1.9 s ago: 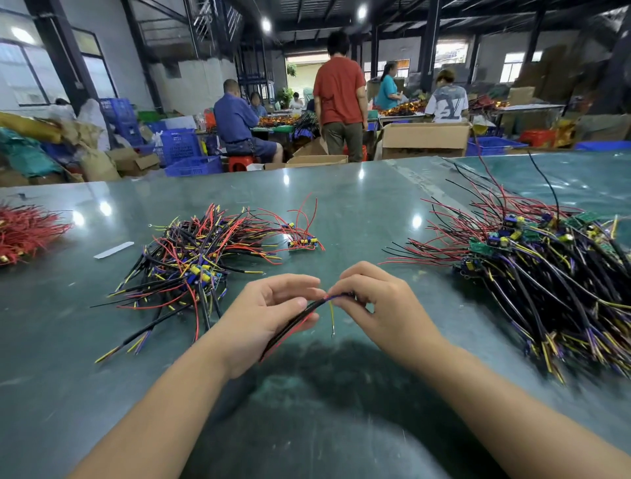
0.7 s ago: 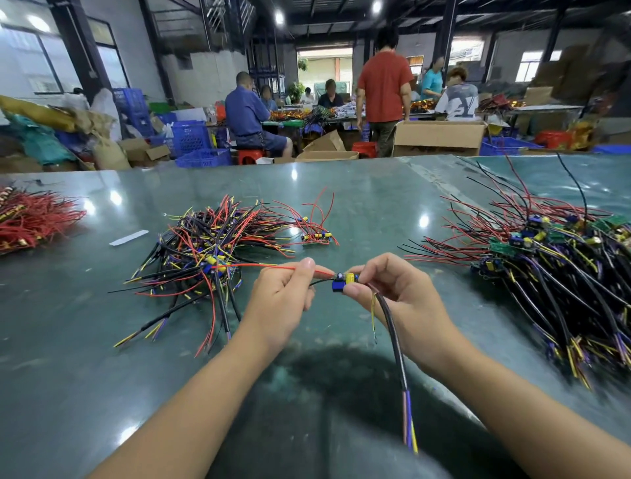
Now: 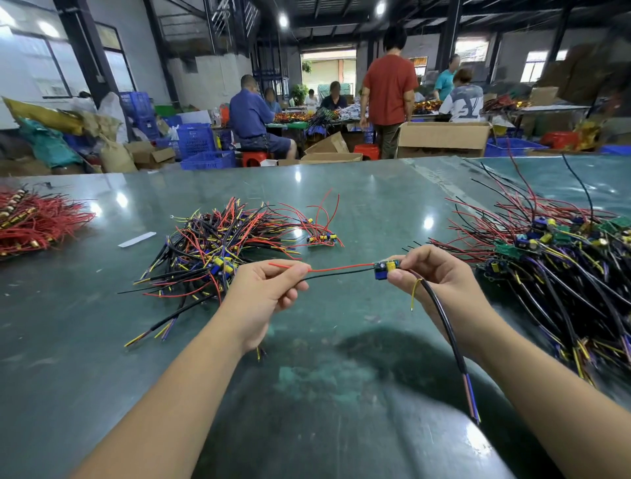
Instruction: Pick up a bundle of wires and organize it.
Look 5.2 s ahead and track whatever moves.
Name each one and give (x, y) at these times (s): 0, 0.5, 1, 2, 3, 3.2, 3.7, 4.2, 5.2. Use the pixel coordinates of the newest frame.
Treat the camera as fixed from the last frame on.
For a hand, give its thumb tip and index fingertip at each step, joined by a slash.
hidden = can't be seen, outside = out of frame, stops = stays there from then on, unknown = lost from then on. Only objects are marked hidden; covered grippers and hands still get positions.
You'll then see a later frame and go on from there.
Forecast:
wire harness with small circuit board: (385, 269) (386, 272) (379, 265) (320, 285) (332, 290) (334, 287) (333, 289) (345, 286) (331, 300)
left hand: (305, 266)/(309, 269) (284, 255)/(295, 265) (271, 239)/(284, 247) (314, 270)/(320, 271) (322, 278)/(337, 278) (324, 277)/(339, 274) (326, 279)/(339, 276) (345, 285)/(350, 271) (342, 290)/(349, 293)
right hand: (391, 278)/(403, 269) (389, 282)/(403, 273) (391, 269)/(401, 261) (381, 297)/(348, 293) (360, 300)/(356, 300) (360, 290)/(367, 306) (360, 297)/(356, 297) (369, 284)/(381, 300) (353, 300)/(362, 318)

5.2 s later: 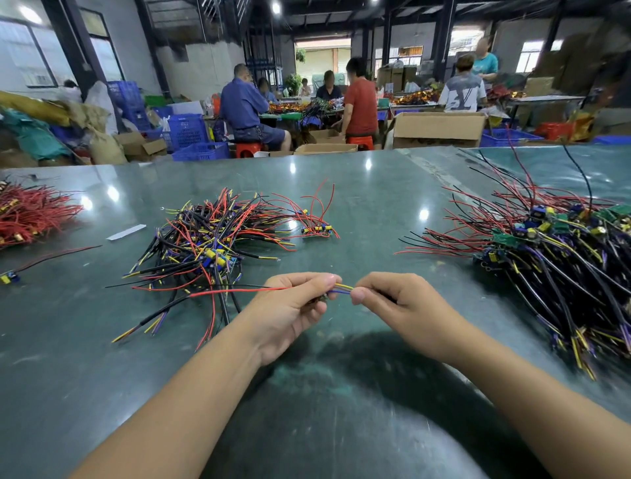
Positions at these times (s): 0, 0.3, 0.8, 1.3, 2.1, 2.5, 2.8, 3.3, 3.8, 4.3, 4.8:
wire harness with small circuit board: (327, 291) (325, 301) (320, 300) (308, 289) (280, 263) (284, 264) (286, 263) (310, 281) (309, 294) (602, 187) hidden
left hand: (338, 281)/(346, 284) (340, 286)/(349, 293) (331, 282)/(339, 294) (319, 269)/(326, 280) (279, 247)/(286, 251) (283, 249)/(290, 254) (290, 246)/(302, 252) (314, 266)/(322, 265) (327, 274)/(337, 265) (309, 247)/(331, 239) (266, 243)/(270, 227)
right hand: (350, 292)/(359, 310) (353, 290)/(381, 309) (380, 261)/(411, 300) (378, 255)/(413, 294) (389, 269)/(396, 294) (402, 254)/(397, 271) (421, 234)/(419, 245) (362, 275)/(356, 263) (350, 302)/(341, 317) (605, 177)/(589, 163) (534, 229)/(529, 201)

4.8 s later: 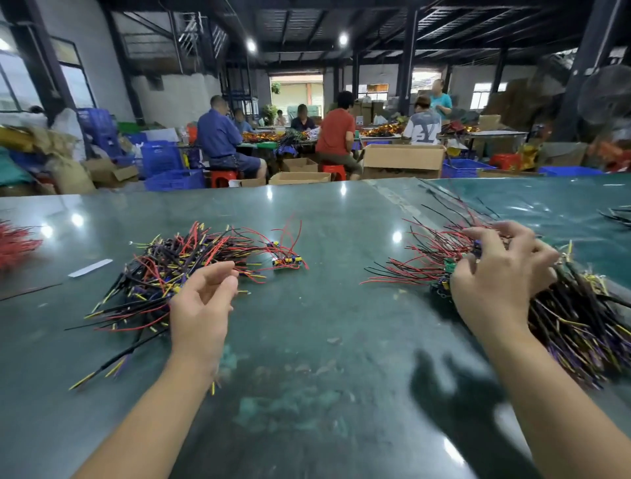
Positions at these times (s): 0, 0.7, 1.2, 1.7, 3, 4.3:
wire harness with small circuit board: (179, 287) (189, 285) (305, 322) (315, 308) (312, 323) (353, 310)
left hand: (230, 280)/(234, 264) (188, 295)/(191, 294) (285, 316)/(296, 306) (297, 309)/(310, 311) (309, 335)/(321, 318) (282, 297)/(288, 284)
right hand: (470, 261)/(464, 236) (324, 331)/(309, 338) (311, 318)/(310, 312) (316, 317)/(315, 301) (320, 319)/(305, 321) (345, 299)/(348, 302)

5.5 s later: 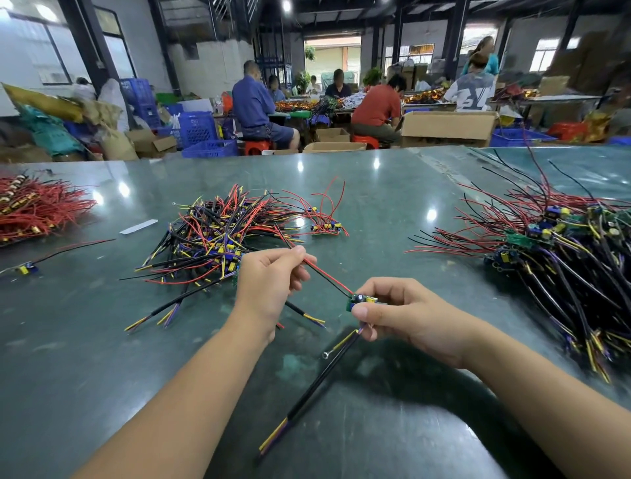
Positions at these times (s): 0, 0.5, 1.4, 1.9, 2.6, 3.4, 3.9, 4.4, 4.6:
wire harness with small circuit board: (362, 303) (361, 309) (357, 294) (359, 280) (343, 287) (344, 279) (333, 265) (329, 273) (325, 277)
left hand: (299, 246)/(316, 260) (272, 239)/(293, 247) (353, 275)/(363, 284) (359, 284)/(361, 278) (339, 290)/(345, 291) (338, 280)/(345, 282) (326, 260)/(332, 264) (344, 272)/(342, 268) (343, 277)/(340, 277)
right hand: (348, 317)/(357, 317) (352, 320)/(358, 323) (355, 297)/(347, 306) (354, 297)/(351, 273) (378, 296)/(363, 297) (376, 277)/(363, 272) (377, 275)/(369, 269) (367, 292)/(356, 282) (365, 301)/(354, 290)

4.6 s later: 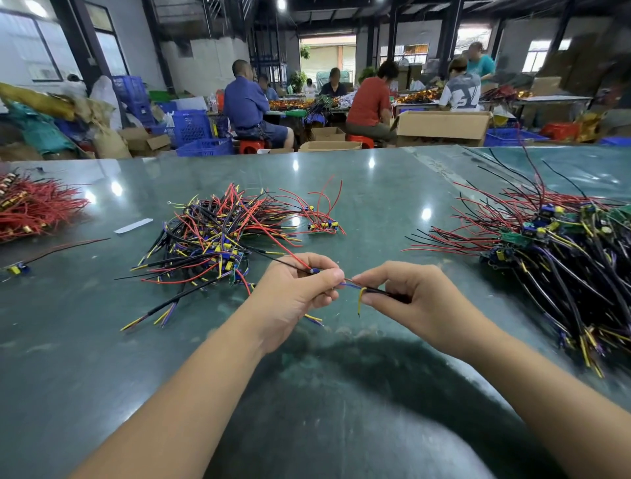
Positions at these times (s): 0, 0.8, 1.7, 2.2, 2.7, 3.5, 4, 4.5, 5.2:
wire harness with small circuit board: (323, 276) (319, 283) (333, 283) (313, 268) (320, 266) (294, 253) (298, 256) (303, 263) (332, 288)
left hand: (341, 275)/(339, 275) (339, 285)/(347, 281) (364, 294)/(365, 279) (334, 258)/(339, 258) (329, 252)/(343, 245) (305, 239)/(310, 245) (307, 240)/(310, 259) (327, 251)/(329, 268) (353, 266)/(356, 291)
right hand: (363, 299)/(353, 288) (362, 307)/(349, 298) (366, 290)/(373, 300) (366, 287)/(364, 291) (378, 273)/(364, 279) (402, 277)/(392, 284) (427, 253)/(417, 265) (366, 269)/(360, 261) (356, 275)/(363, 307)

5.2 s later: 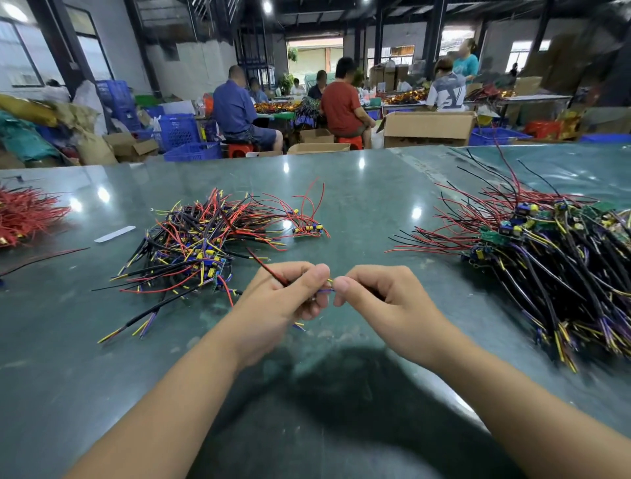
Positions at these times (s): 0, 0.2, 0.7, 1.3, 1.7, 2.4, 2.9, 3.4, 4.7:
wire harness with small circuit board: (310, 292) (305, 297) (341, 270) (422, 202) (576, 170) hidden hidden hidden hidden
wire harness with small circuit board: (211, 274) (211, 274) (211, 274) hidden hidden (220, 271) (249, 281) (268, 265) (336, 286)
left hand: (330, 270)/(334, 294) (327, 265)/(330, 294) (280, 235)/(322, 296) (234, 216)/(247, 262) (228, 213)/(262, 244) (220, 282)/(236, 257) (253, 274)/(259, 271) (283, 263)/(279, 262) (311, 263)/(326, 274)
right hand: (333, 279)/(341, 310) (331, 283)/(336, 312) (374, 246)/(385, 279) (464, 191)/(450, 222) (597, 203)/(589, 191) (383, 280)/(369, 279) (359, 290)/(342, 296) (381, 285)/(367, 273) (343, 280)/(331, 281)

